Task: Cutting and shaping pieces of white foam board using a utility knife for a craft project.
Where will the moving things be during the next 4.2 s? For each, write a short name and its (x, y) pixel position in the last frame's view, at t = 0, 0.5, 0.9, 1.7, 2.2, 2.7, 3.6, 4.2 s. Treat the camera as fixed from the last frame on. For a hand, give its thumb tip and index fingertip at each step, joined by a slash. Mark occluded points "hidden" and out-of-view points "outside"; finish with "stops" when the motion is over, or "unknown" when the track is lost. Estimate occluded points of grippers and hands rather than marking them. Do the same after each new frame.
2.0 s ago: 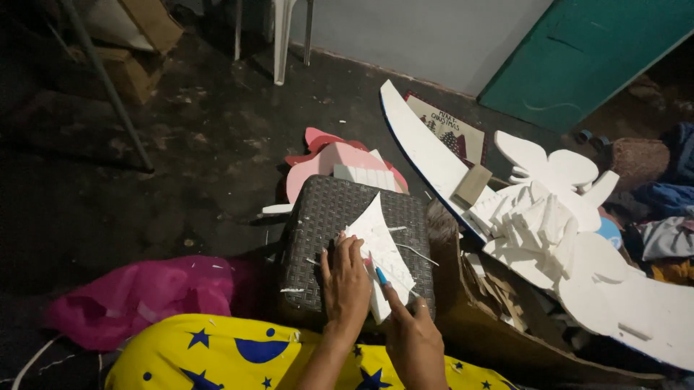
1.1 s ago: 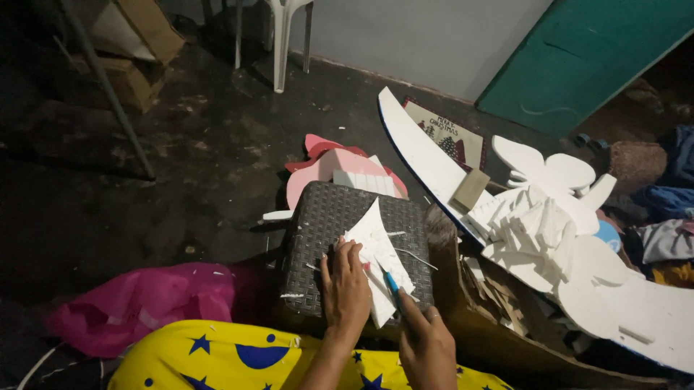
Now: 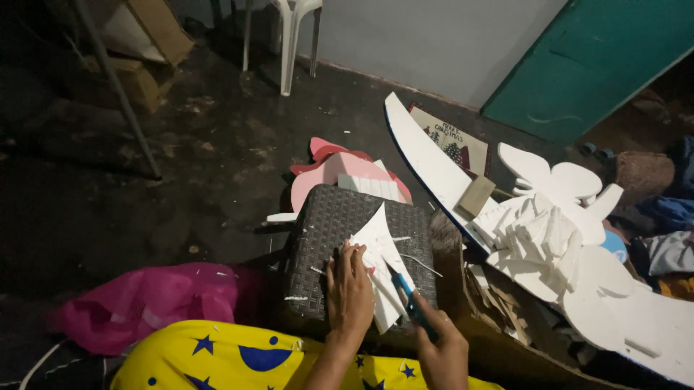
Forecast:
blue utility knife: (407, 291) (394, 289) (398, 297) (384, 287) (385, 291) (393, 286) (382, 282) (376, 279)
right hand: (418, 332)/(415, 297) (403, 316)/(400, 285) (421, 330)/(407, 296) (398, 328)/(386, 294) (398, 331)/(388, 298) (403, 327)/(400, 288) (396, 311)/(392, 283) (390, 326)/(381, 288)

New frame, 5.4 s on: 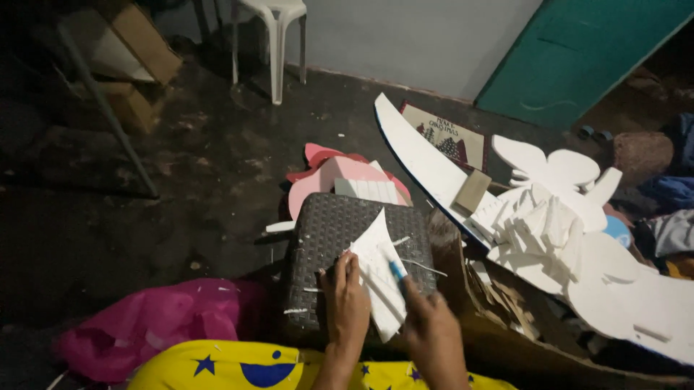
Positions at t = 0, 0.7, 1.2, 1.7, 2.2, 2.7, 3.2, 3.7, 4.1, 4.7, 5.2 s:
blue utility knife: (400, 276) (445, 290) (427, 286) (430, 342) (408, 327) (422, 334) (446, 336) (422, 321) (424, 326) (431, 331) (419, 326)
left hand: (359, 286)/(355, 258) (364, 276)/(366, 257) (373, 288)/(372, 255) (383, 316)/(382, 271) stops
right hand: (413, 323)/(405, 281) (435, 314)/(449, 288) (421, 314)/(431, 288) (450, 379)/(441, 343) (444, 359)/(420, 331) (460, 367)/(437, 339) (478, 367)/(462, 337) (447, 346)/(435, 324) (448, 348)/(437, 326) (459, 352)/(440, 328) (443, 349)/(432, 326)

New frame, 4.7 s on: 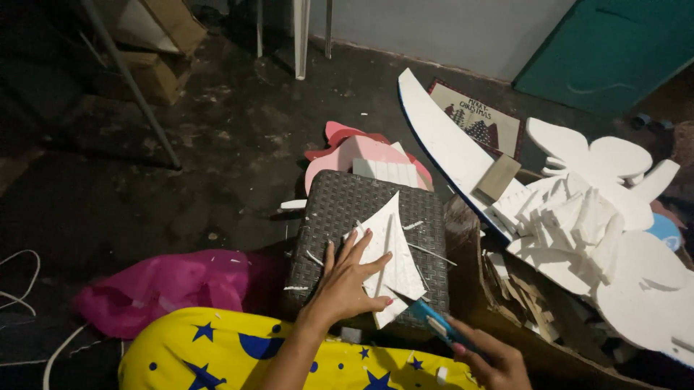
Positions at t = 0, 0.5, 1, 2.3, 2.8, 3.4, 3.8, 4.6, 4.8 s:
blue utility knife: (436, 322) (424, 315) (421, 314) (431, 317) (428, 297) (424, 297) (430, 310) (433, 304) (424, 301)
right hand: (463, 347)/(446, 320) (447, 341)/(438, 317) (451, 345)/(436, 316) (461, 369)/(442, 330) (457, 337)/(443, 301) (449, 324)/(439, 299) (453, 334)/(443, 314) (460, 340)/(448, 309) (445, 330)/(441, 306)

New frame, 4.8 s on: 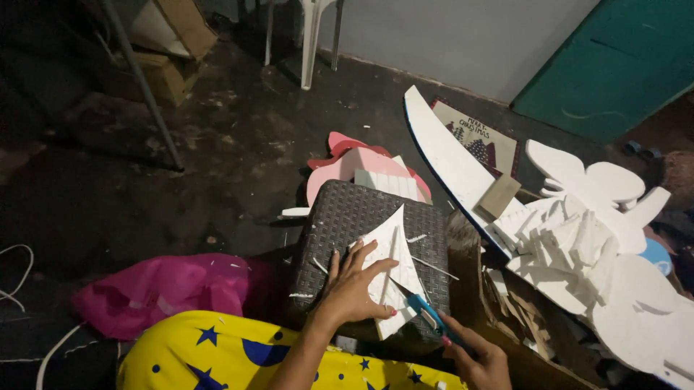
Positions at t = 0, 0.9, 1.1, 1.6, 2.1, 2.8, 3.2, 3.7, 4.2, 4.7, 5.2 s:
blue utility knife: (427, 314) (424, 318) (426, 312) (416, 296) (426, 308) (430, 299) (427, 301) (429, 305) (422, 299) (422, 284) (417, 288)
left hand: (388, 316)/(395, 265) (389, 319)/(394, 265) (388, 318)/(392, 257) (392, 318)/(397, 250) (392, 317)/(396, 251) (390, 318)/(395, 251) (391, 318)/(395, 250) (391, 316)/(395, 249) (389, 316)/(395, 247) (389, 313)/(396, 240) (389, 314)/(393, 242)
right hand: (448, 345)/(444, 320) (453, 355)/(439, 324) (452, 357)/(438, 322) (437, 332)/(425, 307) (453, 345)/(437, 320) (446, 323)/(445, 300) (444, 320)/(437, 302) (445, 325)/(441, 306) (436, 335)/(432, 305) (446, 324)/(433, 291) (443, 322)/(427, 297)

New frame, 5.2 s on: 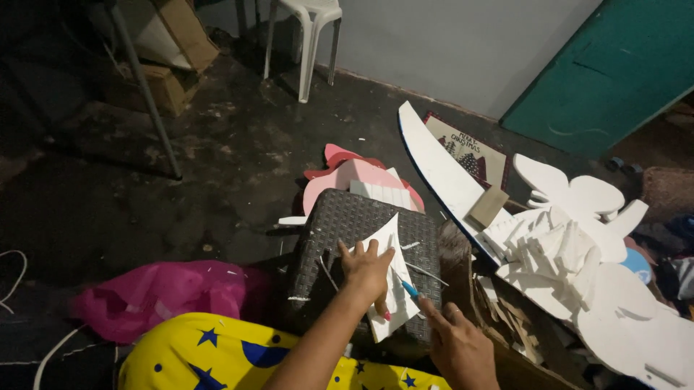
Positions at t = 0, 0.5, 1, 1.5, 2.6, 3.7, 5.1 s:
blue utility knife: (413, 292) (432, 288) (423, 290) (425, 298) (413, 279) (423, 279) (425, 283)
left hand: (386, 318)/(389, 248) (386, 316)/(391, 247) (387, 314)/(390, 246) (386, 315)/(390, 245) (386, 310)/(392, 240) (386, 320)/(391, 263) (388, 321)/(392, 263)
right hand: (438, 325)/(423, 300) (448, 321)/(441, 290) (436, 312)/(434, 290) (439, 318)/(434, 299) (435, 311)/(421, 283) (433, 301)/(436, 282) (437, 311)/(434, 283)

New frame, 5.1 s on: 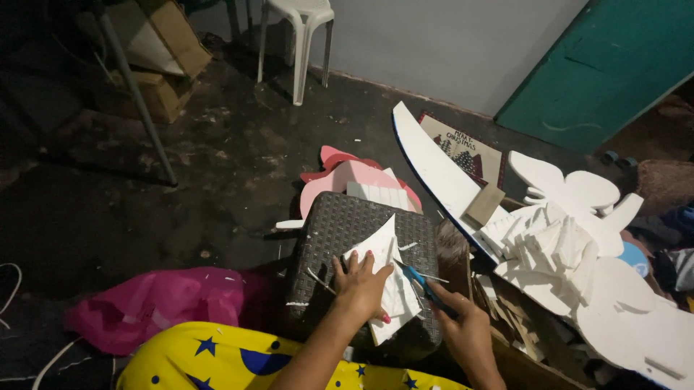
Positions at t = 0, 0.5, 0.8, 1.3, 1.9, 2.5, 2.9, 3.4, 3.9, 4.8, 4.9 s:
blue utility knife: (422, 285) (417, 272) (412, 274) (407, 277) (417, 276) (413, 271) (413, 277) (423, 282) (459, 290) (568, 328) (575, 340)
white foam piece with raised ridge: (391, 276) (392, 276) (392, 276) (392, 276) (392, 276) (393, 275) (394, 275) (391, 277) (385, 283) (488, 271) (523, 258)
left hand: (386, 324)/(388, 266) (380, 324)/(390, 258) (379, 321)/(389, 259) (379, 320)/(388, 259) (382, 320)/(388, 259) (382, 321)/(388, 258) (383, 324)/(388, 261) (385, 323)/(392, 257) (389, 295)/(376, 241) (475, 294)/(475, 265) (509, 277)/(507, 252)
right hand: (434, 313)/(431, 285) (438, 312)/(426, 275) (430, 306)/(419, 278) (424, 319)/(414, 284) (426, 301)/(427, 276) (424, 297)/(424, 275) (426, 303)/(426, 280) (432, 313)/(436, 284) (457, 308)/(468, 288) (564, 343)/(572, 328) (575, 359)/(577, 344)

